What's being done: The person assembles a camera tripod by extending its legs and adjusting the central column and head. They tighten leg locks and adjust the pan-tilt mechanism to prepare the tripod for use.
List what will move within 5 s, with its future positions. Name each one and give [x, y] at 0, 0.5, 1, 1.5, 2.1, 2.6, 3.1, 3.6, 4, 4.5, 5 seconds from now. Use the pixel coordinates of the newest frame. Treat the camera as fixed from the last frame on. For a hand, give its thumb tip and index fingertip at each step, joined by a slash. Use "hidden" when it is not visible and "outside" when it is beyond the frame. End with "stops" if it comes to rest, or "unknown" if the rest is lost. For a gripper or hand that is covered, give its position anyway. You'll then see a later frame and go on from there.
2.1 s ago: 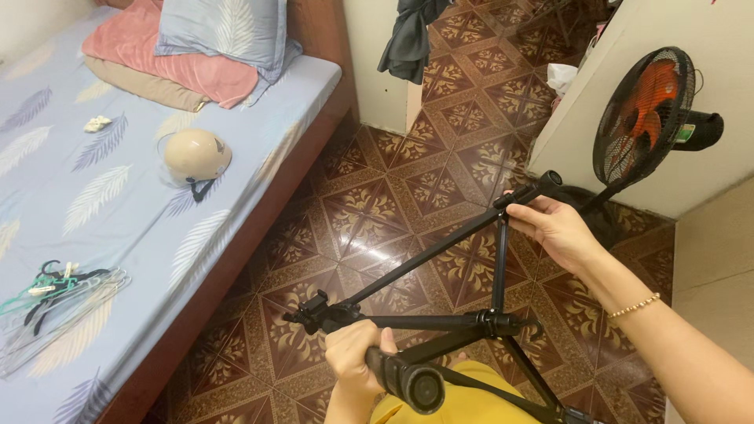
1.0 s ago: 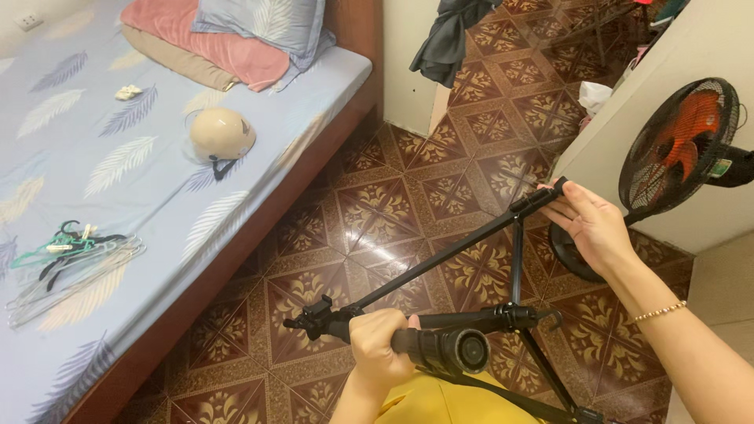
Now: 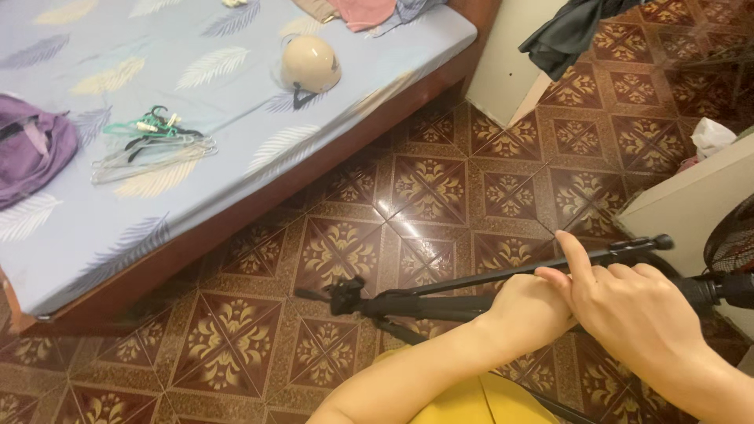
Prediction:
black camera tripod: [471, 309] [513, 302] [496, 269] [474, 236] [455, 212] [426, 214] [432, 210] [430, 216] [434, 215] [506, 163] [607, 137]
left hand: [581, 308]/[564, 307] [426, 287]/[435, 302] [408, 233]/[418, 236] [465, 214]/[477, 207] [497, 232]/[499, 225] [488, 242]/[480, 250] [478, 243]/[460, 262] [471, 257]/[449, 274] [477, 260]/[449, 276] [544, 212]/[513, 225] [548, 275]/[501, 260]
right hand: [549, 282]/[564, 230] [574, 282]/[590, 258] [663, 317]/[667, 306] [640, 355]/[653, 342] [497, 318]/[492, 320] [476, 317]/[486, 311] [485, 226]/[464, 216] [490, 248]/[481, 227] [485, 245]/[488, 205] [543, 188]/[523, 175] [676, 130]/[644, 126]

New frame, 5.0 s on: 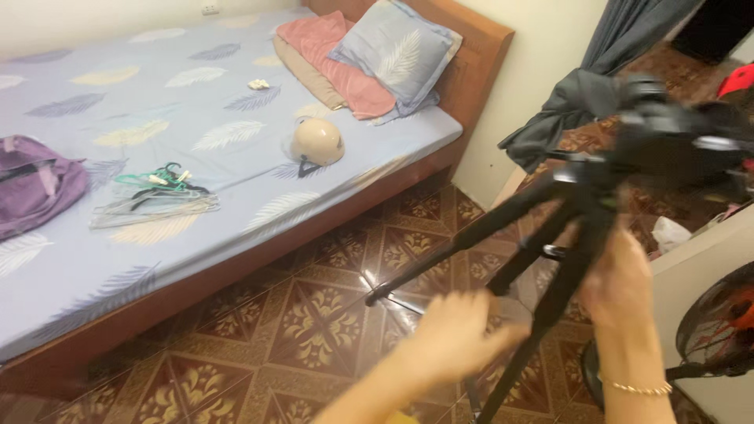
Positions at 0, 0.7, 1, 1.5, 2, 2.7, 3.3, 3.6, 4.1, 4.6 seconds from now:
black camera tripod: [565, 218] [672, 279] [680, 284] [700, 301] [694, 301] [680, 305] [675, 309] [670, 306] [659, 286] [624, 282]
left hand: [523, 336]/[482, 323] [496, 395]/[499, 366] [497, 385]/[487, 367] [499, 394]/[490, 380] [604, 327]/[597, 270] [607, 299]/[630, 284] [604, 303]/[596, 303] [597, 299]/[586, 304] [593, 318]/[598, 275] [565, 294]/[571, 281]
right hand: [617, 217]/[593, 211] outside outside outside outside outside/[736, 379] outside/[731, 379] outside/[719, 372] outside/[718, 314] [690, 316]/[647, 315]

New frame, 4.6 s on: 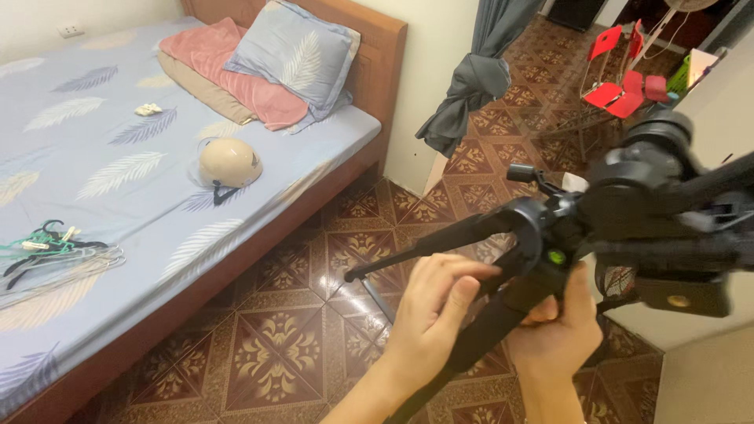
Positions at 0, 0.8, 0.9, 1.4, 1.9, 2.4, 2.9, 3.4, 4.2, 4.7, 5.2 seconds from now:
black camera tripod: [530, 257] [495, 265] [490, 263] [458, 285] [466, 301] [490, 309] [486, 319] [483, 311] [461, 307] [436, 301] [426, 322]
left hand: [479, 283]/[483, 267] [486, 290]/[482, 290] [485, 287]/[481, 286] [456, 303]/[443, 298] [457, 316]/[453, 311] [503, 343]/[477, 317] [498, 360]/[475, 333] [499, 341]/[465, 325] [474, 338]/[449, 317] [429, 307]/[431, 293] [406, 320]/[409, 299]
right hand: [587, 274]/[554, 280] [510, 293]/[487, 292] [511, 294]/[493, 287] [469, 315]/[465, 328] [510, 340]/[542, 289] [528, 346]/[564, 259] [540, 353]/[546, 262] [514, 341]/[546, 252] [519, 315]/[517, 251] [479, 298]/[469, 289] [502, 292]/[496, 271]

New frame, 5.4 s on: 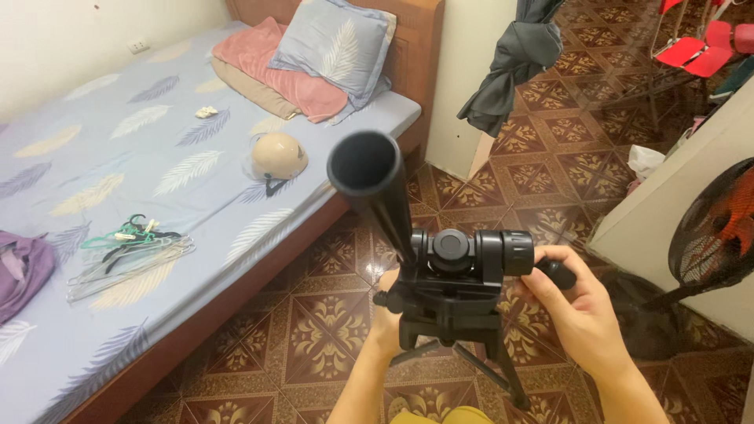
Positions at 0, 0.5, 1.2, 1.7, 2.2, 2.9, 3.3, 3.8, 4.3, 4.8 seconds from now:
black camera tripod: [448, 300] [477, 287] [472, 265] [473, 254] [471, 257] [475, 257] [473, 257] [479, 266] [475, 265] [474, 277]
left hand: [430, 297]/[433, 286] [473, 290]/[469, 276] [473, 266]/[464, 267] [477, 257]/[465, 260] [481, 262]/[467, 265] [482, 266]/[473, 266] [478, 271]/[466, 266] [452, 259]/[473, 266] [448, 261]/[461, 265] [449, 260]/[446, 284]
right hand: [533, 274]/[528, 262] [537, 286]/[559, 245] [542, 235]/[547, 223] [540, 228]/[552, 202] [551, 228]/[544, 214] [538, 220]/[529, 200] [548, 223]/[533, 207] [562, 231]/[546, 220] [563, 230]/[545, 214] [543, 262]/[548, 244]

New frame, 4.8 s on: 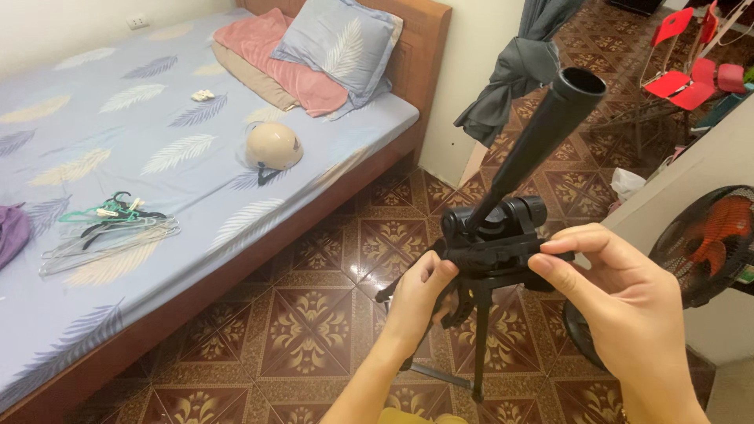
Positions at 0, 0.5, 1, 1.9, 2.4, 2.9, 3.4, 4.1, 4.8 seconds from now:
black camera tripod: [474, 277] [474, 278] [469, 272] [469, 275] [468, 271] [469, 270] [467, 270] [468, 262] [486, 275]
left hand: [449, 258]/[444, 283] [447, 260]/[440, 290] [444, 252]/[440, 283] [452, 256]/[447, 286] [445, 251]/[443, 281] [439, 249]/[452, 278] [439, 251]/[451, 277] [433, 246]/[452, 274] [451, 255]/[467, 277]
right hand: [542, 266]/[548, 249] [551, 259]/[550, 248] [546, 241]/[536, 235] [511, 263]/[492, 236] [530, 256]/[543, 217] [541, 251]/[541, 234] [538, 257]/[541, 230] [544, 242]/[550, 220] [557, 271]/[564, 242]

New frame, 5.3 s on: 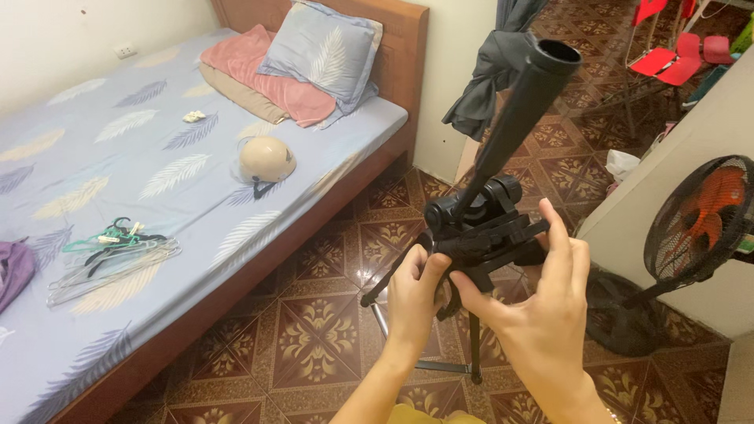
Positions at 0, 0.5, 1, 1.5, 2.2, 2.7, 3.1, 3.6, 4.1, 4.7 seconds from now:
black camera tripod: [465, 261] [454, 274] [457, 314] [452, 322] [451, 252] [450, 164] [453, 141] [472, 123] [467, 120] [455, 129]
left hand: [441, 253]/[434, 279] [409, 265]/[443, 266] [437, 279]/[448, 290] [441, 288]/[449, 295] [437, 243]/[431, 264] [455, 188]/[434, 198] [460, 147]/[438, 154] [472, 154]/[463, 151] [469, 148]/[461, 145] [449, 162]/[444, 154]
right hand: [458, 280]/[550, 201] [445, 317]/[516, 241] [482, 296]/[484, 260] [508, 307]/[475, 273] [500, 179]/[524, 115] [537, 71]/[552, 91] [500, 73]/[514, 28] [474, 117]/[486, 98] [463, 109]/[481, 97] [445, 118]/[469, 101]

